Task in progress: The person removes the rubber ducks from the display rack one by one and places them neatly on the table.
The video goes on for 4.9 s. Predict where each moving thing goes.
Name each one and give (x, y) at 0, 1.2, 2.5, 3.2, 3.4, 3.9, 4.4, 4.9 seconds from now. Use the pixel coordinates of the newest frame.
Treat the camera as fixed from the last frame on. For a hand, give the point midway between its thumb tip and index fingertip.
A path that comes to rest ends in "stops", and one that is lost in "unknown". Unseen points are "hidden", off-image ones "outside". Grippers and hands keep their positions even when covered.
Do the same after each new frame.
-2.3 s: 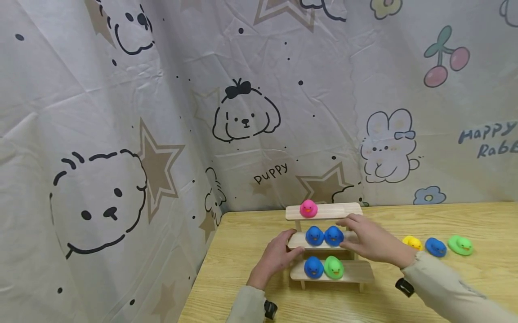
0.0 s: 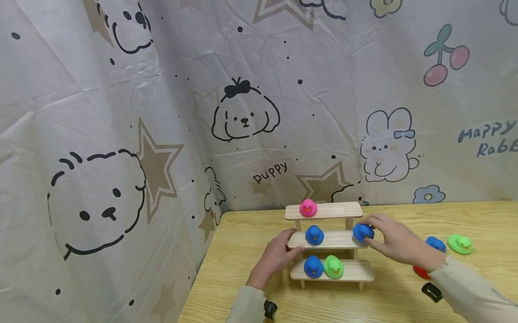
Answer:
blue rubber duck: (363, 232) (413, 239) (447, 259) (449, 269) stops
right hand: (358, 231) (405, 240) (439, 257) (439, 267) (440, 268) (439, 267) (437, 263) (424, 259)

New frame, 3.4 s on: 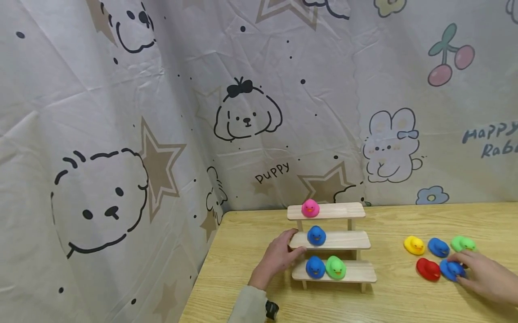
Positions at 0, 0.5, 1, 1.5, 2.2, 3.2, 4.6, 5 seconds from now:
right hand: (443, 269) (442, 268) (441, 265) (428, 261) (404, 258) (362, 256) (329, 267) (337, 268)

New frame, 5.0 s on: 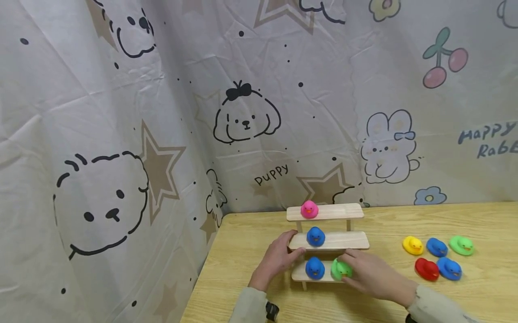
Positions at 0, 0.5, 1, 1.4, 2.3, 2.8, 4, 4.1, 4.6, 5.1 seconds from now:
green rubber duck: (342, 269) (362, 265) (390, 258) (413, 256) (448, 252) (470, 254) hidden hidden (475, 267) (473, 266)
right hand: (336, 269) (357, 266) (385, 260) (407, 256) (441, 253) (458, 253) unknown

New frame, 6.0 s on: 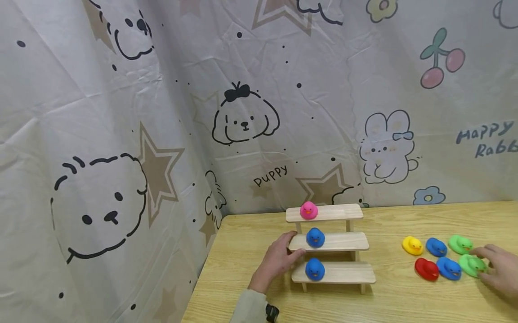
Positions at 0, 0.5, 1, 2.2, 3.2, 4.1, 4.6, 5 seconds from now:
pink rubber duck: (308, 210) (308, 210) (308, 210) (308, 210) (320, 210) (376, 217) (401, 236) (412, 253)
right hand: (466, 259) (440, 245) (378, 226) (307, 210) (314, 211) (369, 220) (393, 240) (404, 255)

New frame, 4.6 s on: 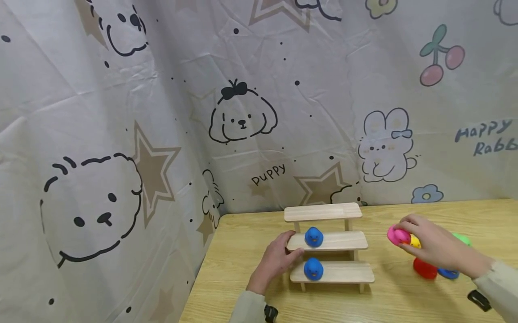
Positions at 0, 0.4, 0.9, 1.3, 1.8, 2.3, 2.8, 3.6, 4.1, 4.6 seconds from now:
pink rubber duck: (399, 235) (410, 252) (421, 267) (425, 271) (432, 275) (433, 278) (434, 278) (445, 285) (444, 294) (444, 293)
right hand: (392, 239) (402, 254) (411, 268) (416, 274) (421, 278) (421, 281) (424, 283) (432, 285) (430, 295) (430, 294)

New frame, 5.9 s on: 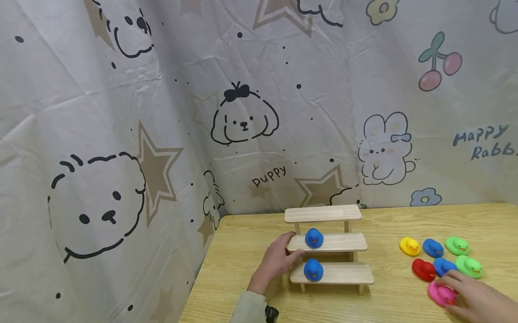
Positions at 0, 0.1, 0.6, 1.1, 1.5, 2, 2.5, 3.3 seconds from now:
blue rubber duck: (314, 239) (314, 239) (314, 239) (314, 239) (314, 239) (314, 238) (313, 238) (350, 242)
right hand: (430, 295) (431, 294) (404, 264) (351, 245) (320, 238) (308, 237) (307, 236) (342, 241)

